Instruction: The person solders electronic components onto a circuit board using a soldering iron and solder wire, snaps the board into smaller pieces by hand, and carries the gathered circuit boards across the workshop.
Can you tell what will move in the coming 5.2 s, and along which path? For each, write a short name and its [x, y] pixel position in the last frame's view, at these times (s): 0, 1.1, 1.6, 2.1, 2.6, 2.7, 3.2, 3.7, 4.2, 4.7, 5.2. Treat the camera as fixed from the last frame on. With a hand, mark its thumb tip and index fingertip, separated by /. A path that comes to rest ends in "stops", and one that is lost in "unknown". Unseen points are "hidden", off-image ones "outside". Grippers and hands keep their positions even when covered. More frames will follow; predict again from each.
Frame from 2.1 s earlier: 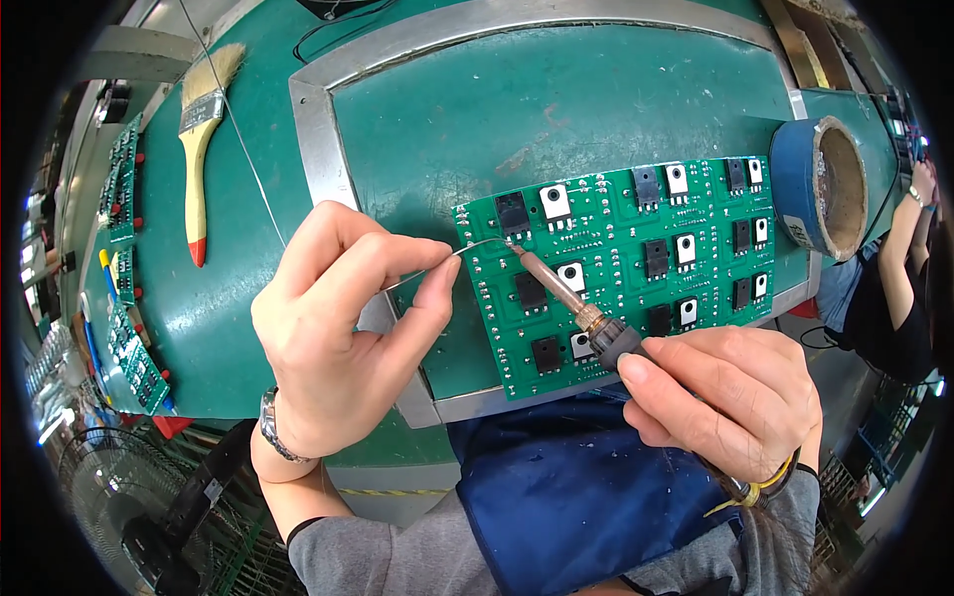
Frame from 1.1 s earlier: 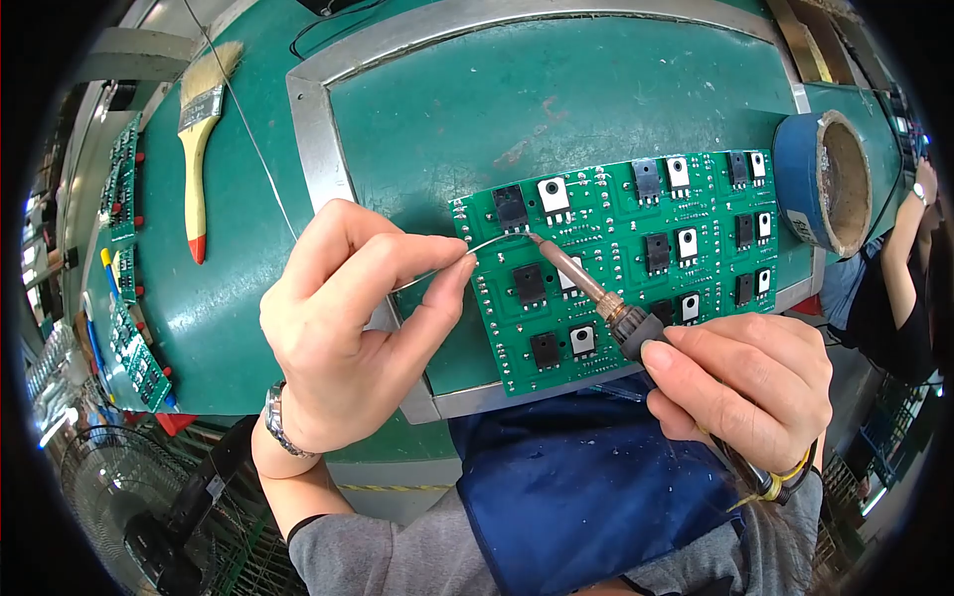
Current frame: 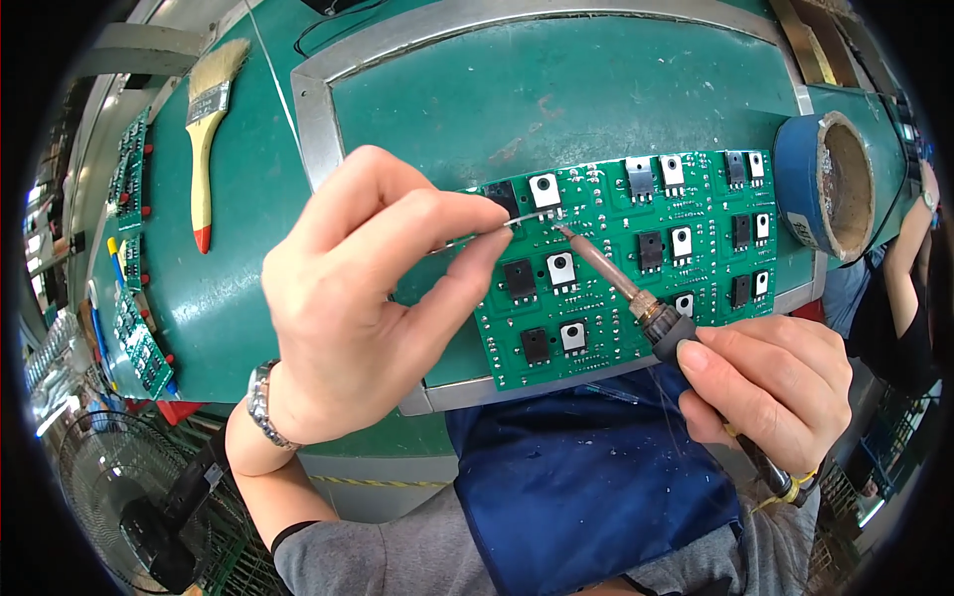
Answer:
soldering iron: [671, 332] [638, 321] [665, 333] [657, 318] [657, 317] [658, 317] [691, 355] [665, 395] [617, 400] [606, 397] [603, 394]
thin silver solder wire: [306, 167] [335, 211] [339, 211] [355, 205] [360, 200] [361, 196] [321, 224] [355, 344] [330, 318] [325, 311] [331, 306]
left hand: [456, 242]/[474, 214] [470, 257]/[480, 230] [468, 259]/[486, 230] [484, 252]/[502, 227] [488, 255]/[514, 226] [486, 248]/[516, 219] [465, 302]/[495, 270] [487, 390]/[495, 376] [456, 339]/[455, 323] [452, 333]/[454, 316] [457, 328]/[460, 310]
right hand: [673, 392]/[685, 350] [642, 394]/[657, 340] [663, 412]/[687, 351] [660, 389]/[680, 333] [662, 389]/[678, 333] [660, 388]/[678, 332] [687, 435]/[717, 374] [674, 446]/[687, 419] [639, 444]/[638, 422] [623, 440]/[625, 416] [623, 439]/[627, 413]

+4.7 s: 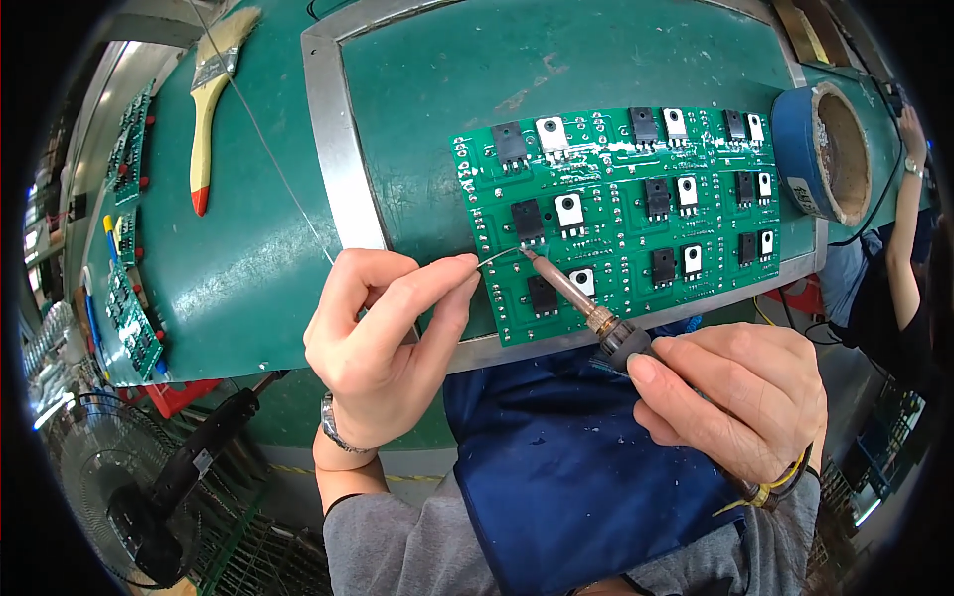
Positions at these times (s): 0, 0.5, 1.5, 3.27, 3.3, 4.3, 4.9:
soldering iron: [626, 344] [623, 341] [654, 347] [662, 339] [662, 339] [659, 333] [659, 332]
thin silver solder wire: [325, 250] [332, 245] [356, 225] [386, 215] [386, 215] [391, 203] [399, 198]
left hand: [458, 282]/[463, 257] [464, 277]/[469, 252] [476, 278]/[481, 248] [495, 276]/[510, 254] [495, 274]/[510, 253] [495, 265]/[515, 247] [507, 265]/[520, 241]
right hand: [645, 395]/[649, 360] [644, 394]/[651, 357] [673, 399]/[679, 366] [668, 408]/[688, 353] [668, 407]/[688, 352] [668, 398]/[684, 350] [667, 400]/[685, 351]

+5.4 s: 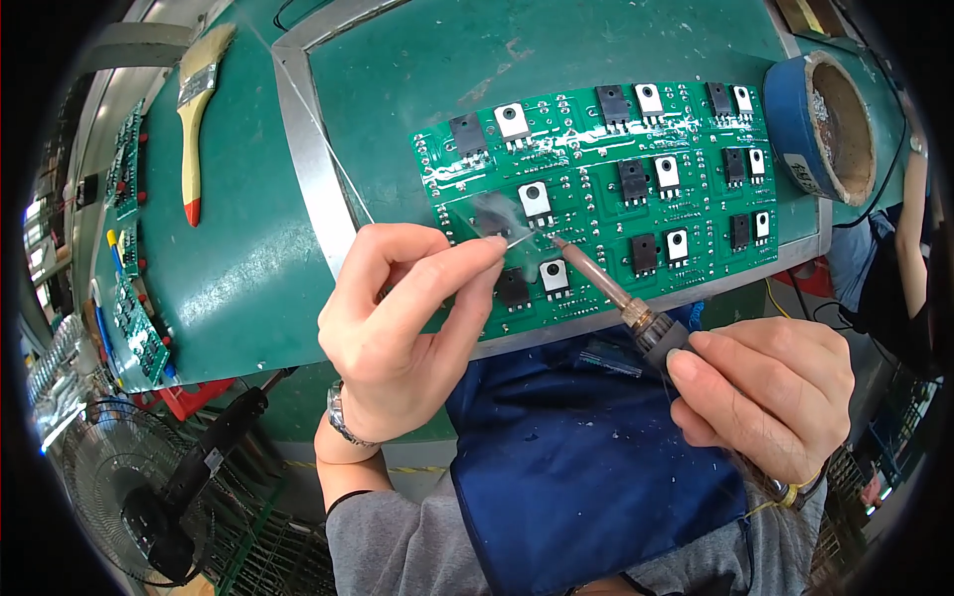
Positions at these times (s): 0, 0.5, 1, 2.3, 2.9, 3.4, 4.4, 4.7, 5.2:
soldering iron: [662, 338] [662, 324] [662, 326] [873, 241] [879, 278] [682, 382] [648, 370] stops
thin silver solder wire: [365, 210] [374, 206] [378, 200] [377, 291] [368, 294] [353, 306] [359, 273] stops
left hand: [483, 265]/[492, 237] [499, 262]/[512, 234] [501, 255]/[514, 229] [526, 319]/[507, 308] [546, 392]/[574, 375] [498, 328]/[502, 306] [502, 300]/[505, 282] [507, 296]/[514, 277] [503, 301]/[514, 273]
right hand: [665, 418]/[691, 360] [668, 401]/[688, 343] [666, 400]/[686, 345] [874, 256]/[883, 232] [888, 313]/[899, 280] [690, 427]/[705, 399] [666, 412]/[669, 389] stops

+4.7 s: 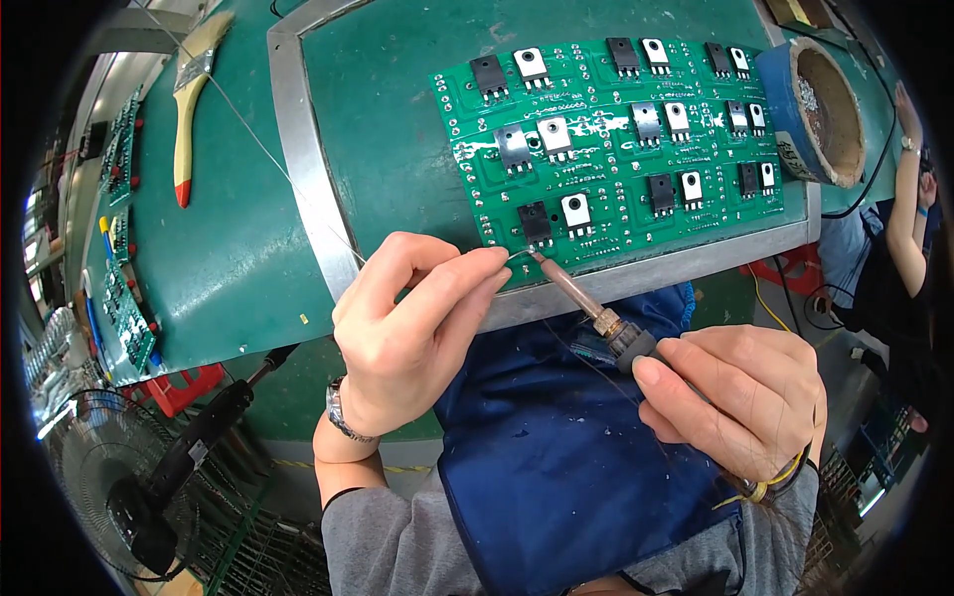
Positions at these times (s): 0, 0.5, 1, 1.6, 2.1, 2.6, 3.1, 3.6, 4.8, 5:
soldering iron: [629, 346] [637, 347] [675, 354] [656, 338] [657, 338] [687, 350] [681, 334] [678, 334] [710, 337] [705, 335]
thin silver solder wire: [344, 244] [345, 241] [350, 250] [360, 247] [367, 240] [362, 243] [380, 235] [388, 226] [402, 247] [387, 231]
left hand: [488, 275]/[494, 253] [484, 279]/[494, 247] [491, 286]/[498, 269] [497, 281]/[504, 259] [501, 279]/[511, 257] [494, 284]/[510, 259] [504, 281]/[527, 255] [507, 272]/[535, 247] [537, 327]/[558, 302] [523, 288]/[534, 260]
right hand: [653, 392]/[655, 365] [650, 392]/[658, 367] [678, 404]/[688, 372] [668, 389]/[678, 359] [668, 390]/[677, 359] [685, 409]/[703, 369] [676, 402]/[695, 353] [672, 402]/[691, 354] [699, 414]/[719, 360] [695, 411]/[713, 357]

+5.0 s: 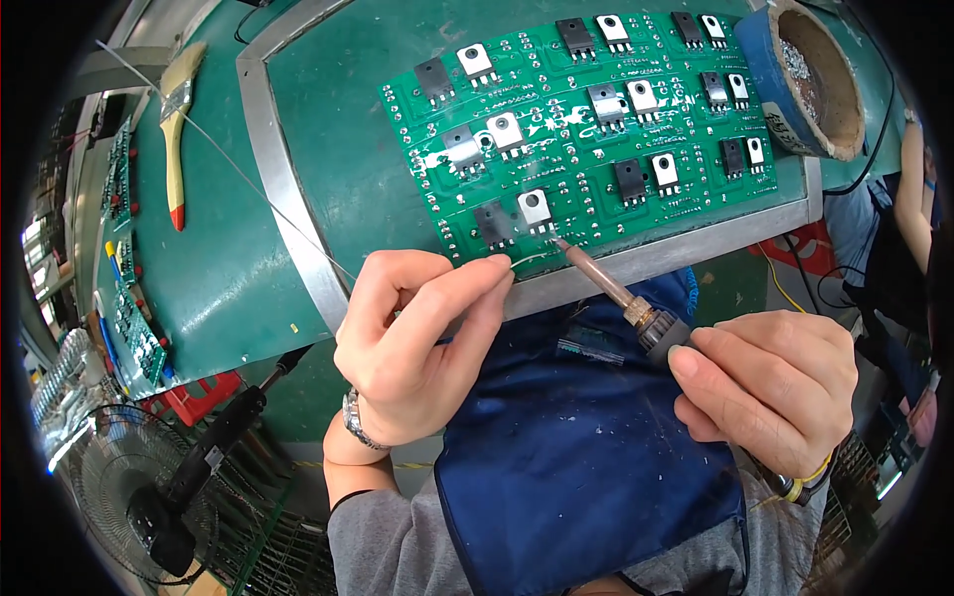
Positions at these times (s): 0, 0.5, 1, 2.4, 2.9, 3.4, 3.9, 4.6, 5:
soldering iron: [663, 335] [654, 335] [656, 329] [866, 180] [920, 190] hidden hidden hidden hidden
thin silver solder wire: [322, 252] [337, 259] [348, 246] [257, 277] [267, 298] [262, 269] stops
left hand: [493, 286]/[495, 260] [502, 265]/[514, 244] [508, 262]/[522, 243] [372, 263]/[368, 242] [384, 249]/[377, 224] [383, 260]/[374, 239] [378, 262]/[359, 226] [412, 219]/[396, 181] [401, 215]/[397, 182]
right hand: [669, 413]/[688, 355] [659, 401]/[678, 352] [660, 397]/[678, 353] [874, 204]/[880, 180] unknown

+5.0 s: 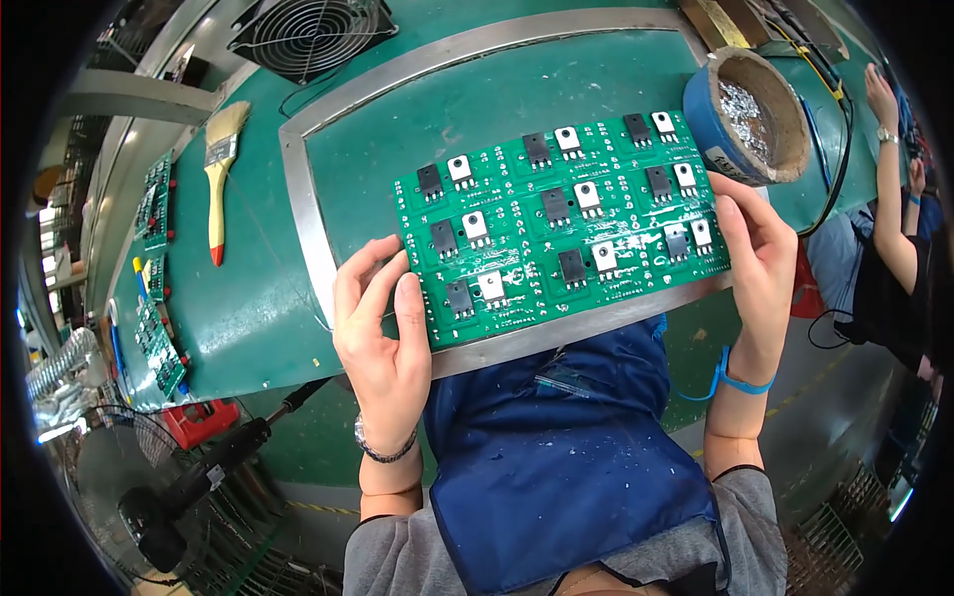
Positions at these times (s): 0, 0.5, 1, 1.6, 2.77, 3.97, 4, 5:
large green circuit board panel: [552, 219] [555, 227] [556, 233] [542, 236] [538, 234] [535, 249] [529, 254] [401, 373]
left hand: [410, 280]/[409, 253] [393, 296]/[394, 258] [395, 308]/[387, 264] [380, 312]/[375, 269] [365, 300]/[369, 265] [373, 296]/[374, 261] [367, 303]/[368, 267] [321, 353]/[322, 317]
right hand: [720, 199]/[709, 177] [743, 215]/[728, 187] [751, 225]/[738, 193] [743, 234]/[734, 199] [731, 246]/[723, 204] [726, 319]/[751, 261] [724, 326]/[749, 268] [536, 535]/[549, 549]

